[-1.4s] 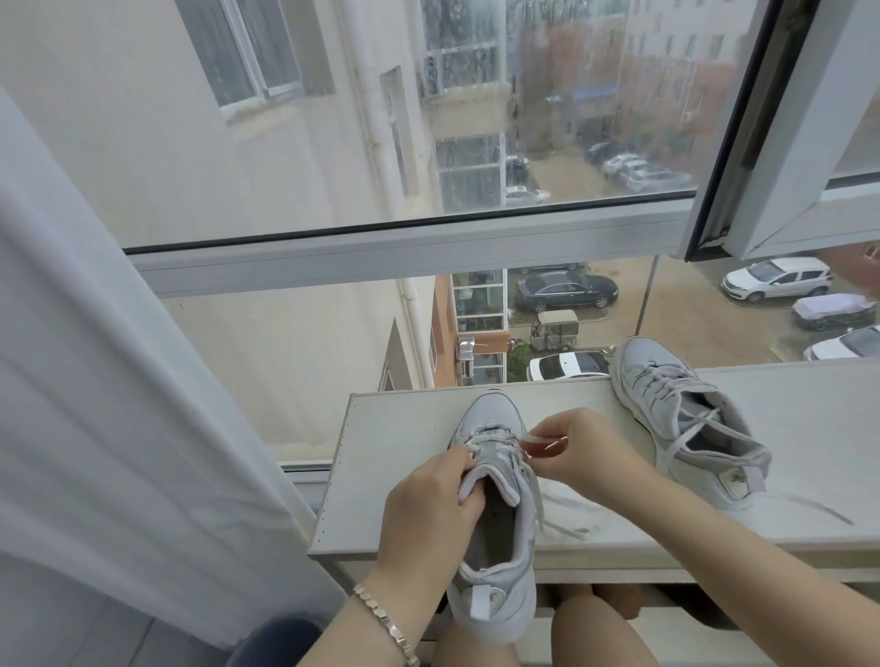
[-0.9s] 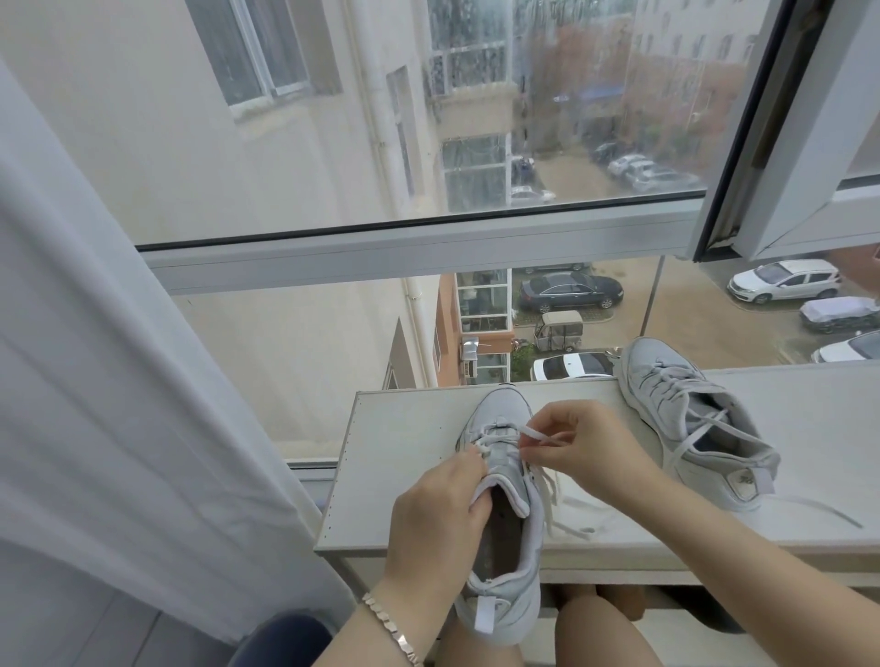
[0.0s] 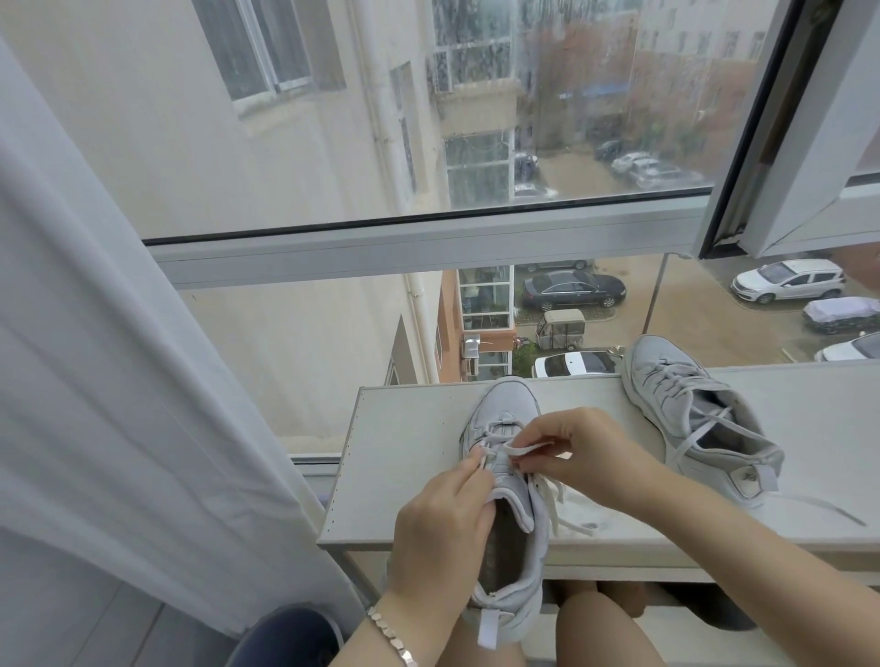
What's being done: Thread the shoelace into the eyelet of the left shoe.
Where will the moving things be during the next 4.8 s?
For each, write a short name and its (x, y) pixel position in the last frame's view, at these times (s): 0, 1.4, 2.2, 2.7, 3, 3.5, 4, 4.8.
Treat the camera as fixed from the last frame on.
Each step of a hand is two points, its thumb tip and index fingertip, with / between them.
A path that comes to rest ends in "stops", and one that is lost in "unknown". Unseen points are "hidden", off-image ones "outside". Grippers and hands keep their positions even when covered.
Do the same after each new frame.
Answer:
white sneaker: (509, 506) (513, 514) (519, 515) (535, 524) (524, 517) (530, 508) (523, 505) (530, 531)
white shoelace: (517, 448) (497, 449) (493, 463) (509, 462) (501, 454) (554, 400) (497, 371) (529, 461)
left hand: (491, 522)/(497, 492) (493, 522)/(504, 491) (501, 513)/(507, 487) (523, 490)/(512, 494) (506, 498)/(510, 480) (546, 458)/(530, 399) (458, 357)/(472, 375) (505, 496)/(521, 484)
right hand: (515, 465)/(505, 457) (489, 448)/(489, 437) (496, 472)/(508, 470) (515, 487)/(541, 474) (508, 448)/(526, 461) (553, 229)/(556, 255) (572, 303)/(565, 303) (512, 425)/(499, 428)

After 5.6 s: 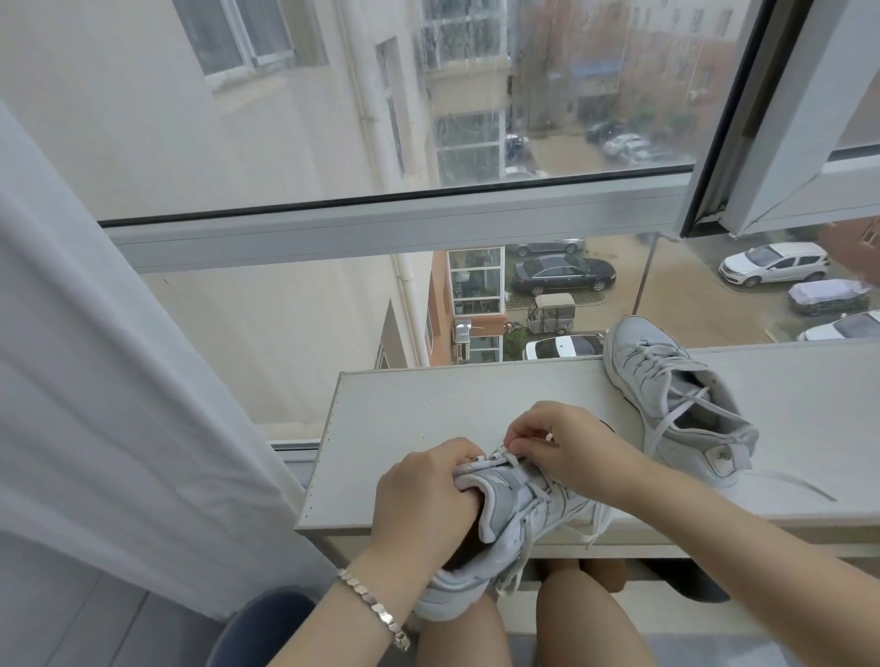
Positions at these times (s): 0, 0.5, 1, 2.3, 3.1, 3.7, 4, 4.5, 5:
white sneaker: (509, 512) (509, 514) (507, 511) (508, 516) (479, 448) (502, 465) (502, 465) (503, 474) (496, 471)
white shoelace: (512, 459) (504, 460) (491, 450) (485, 459) (500, 374) (477, 407) (480, 399) (524, 386) (516, 348)
left hand: (480, 470)/(490, 462) (482, 471)/(492, 463) (475, 459)/(492, 458) (483, 465)/(491, 466) (439, 413)/(441, 439) (481, 441)/(477, 457) (470, 435)/(466, 456) (482, 452)/(493, 401) (458, 326)/(488, 331)
right hand: (504, 436)/(497, 446) (500, 435)/(491, 442) (496, 425)/(476, 426) (486, 448)/(476, 454) (662, 207)/(664, 221) (472, 404)/(504, 422) (475, 361)/(494, 403) (555, 347)/(566, 390) (606, 389)/(620, 439)

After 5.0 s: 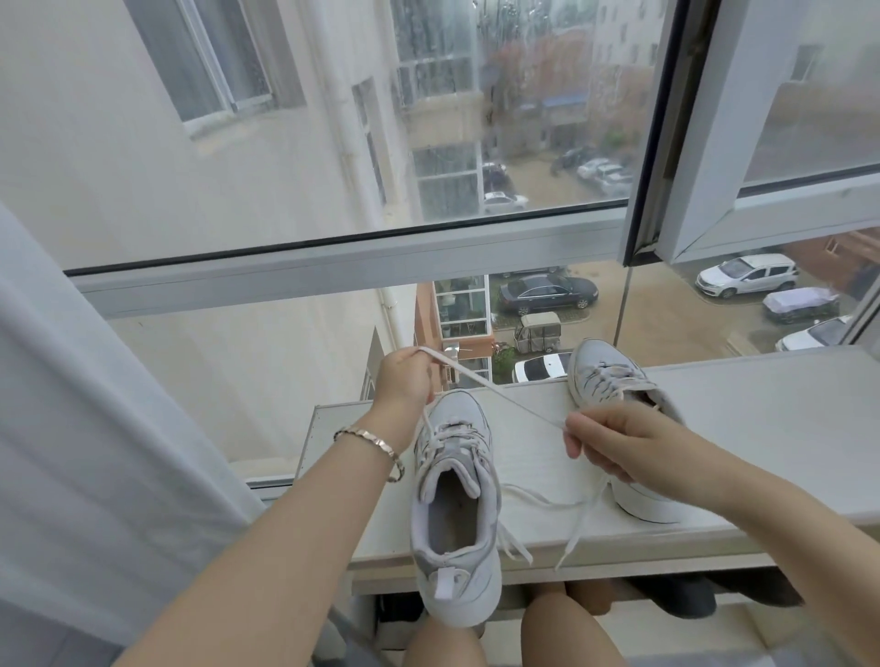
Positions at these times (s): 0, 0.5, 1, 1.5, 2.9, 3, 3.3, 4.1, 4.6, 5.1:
white sneaker: (457, 498) (475, 511) (464, 500) (463, 492) (464, 507) stops
white shoelace: (474, 377) (525, 472) (477, 450) (474, 451) (472, 460) (463, 452) (481, 461) stops
left hand: (423, 357)/(450, 361) (475, 430)/(474, 416) (483, 489)/(472, 469) (487, 492)/(477, 495) (483, 514)/(478, 521) (484, 504)/(479, 513) stops
right hand: (556, 413)/(569, 460) (534, 429)/(522, 434) (480, 470)/(477, 469) (476, 464)/(492, 475) (472, 473)/(474, 476) (463, 460)/(465, 471) (496, 463)/(504, 466) (483, 475)/(482, 473) stops

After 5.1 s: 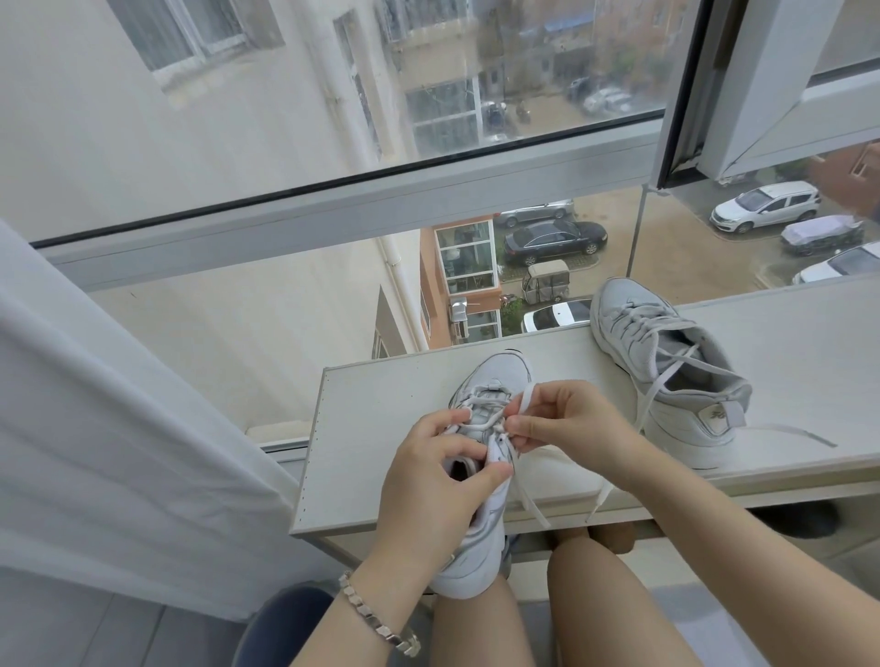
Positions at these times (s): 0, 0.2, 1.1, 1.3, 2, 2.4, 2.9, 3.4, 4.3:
white sneaker: (487, 462) (488, 462) (487, 460) (487, 459) (487, 457) (491, 458) (490, 462) (488, 471) (485, 444)
white shoelace: (506, 419) (507, 420) (491, 411) (490, 412) (492, 408) (498, 422) (490, 419) (482, 416) (540, 416)
left hand: (509, 467)/(502, 466) (508, 468)/(502, 471) (506, 465)/(501, 464) (505, 464)/(498, 466) (503, 464)/(499, 465) (500, 467)/(500, 465) (498, 472)/(498, 472) (502, 469)/(495, 469) (497, 425)/(500, 435)
right hand: (504, 427)/(504, 422) (501, 428)/(499, 420) (486, 426)/(499, 422) (488, 425)/(494, 424) (494, 416)/(496, 417) (502, 429)/(502, 423) (487, 434)/(493, 427) (486, 447)/(466, 432) (607, 386)/(601, 411)

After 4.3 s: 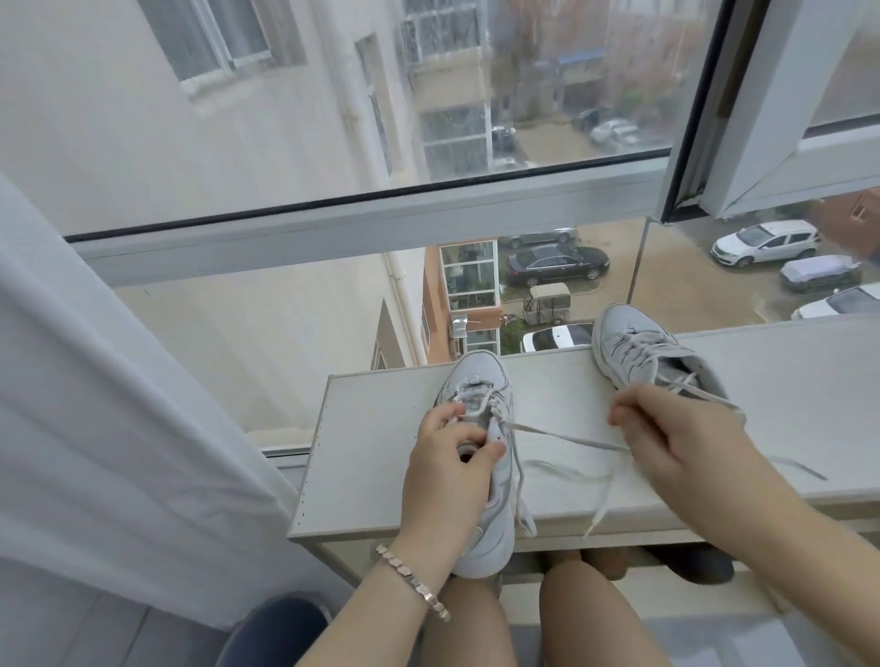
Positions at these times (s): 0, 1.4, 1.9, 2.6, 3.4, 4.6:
white sneaker: (488, 457) (497, 468) (490, 474) (490, 474) (494, 473) (508, 479)
white shoelace: (543, 432) (518, 417) (503, 368) (481, 413) (477, 379) (493, 400)
left hand: (499, 440)/(501, 449) (491, 446)/(510, 438) (464, 343)/(512, 347) (426, 383)/(426, 366) (480, 456)/(477, 414) (486, 459)/(483, 451)
right hand: (608, 407)/(602, 430) (532, 402)/(540, 428) (480, 339)/(479, 373) (520, 449)/(513, 477) (487, 389)/(479, 384) (486, 429)/(484, 426)

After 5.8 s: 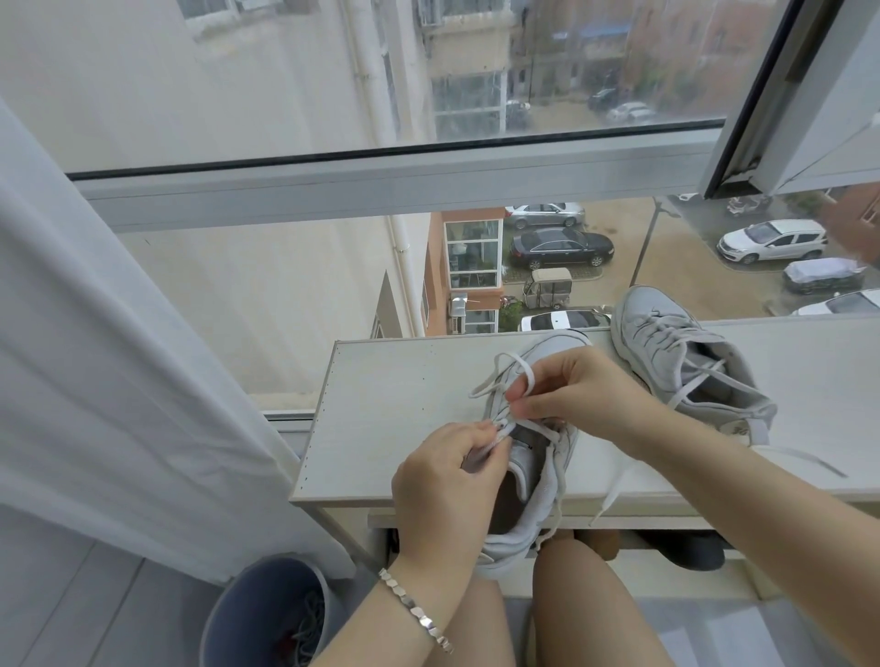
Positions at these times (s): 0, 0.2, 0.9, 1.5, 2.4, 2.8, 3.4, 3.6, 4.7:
white sneaker: (525, 454) (527, 455) (529, 456) (526, 459) (518, 461) (507, 426) (505, 425) (508, 419) (535, 410)
white shoelace: (512, 374) (513, 375) (498, 402) (499, 398) (497, 402) (532, 393) (488, 368) (509, 367) (556, 388)
left hand: (502, 440)/(499, 431) (502, 441)/(498, 430) (502, 432)/(498, 421) (511, 426)/(507, 420) (504, 405)/(504, 411) (469, 382)/(473, 395) (478, 389)/(478, 405) (470, 382)/(472, 404) (527, 384)/(514, 409)
right hand: (505, 414)/(508, 407) (506, 414)/(508, 405) (507, 404)/(492, 398) (512, 405)/(493, 394) (495, 393)/(485, 398) (573, 352)/(585, 376) (489, 376)/(492, 376) (524, 371)/(561, 414) (611, 356)/(564, 387)

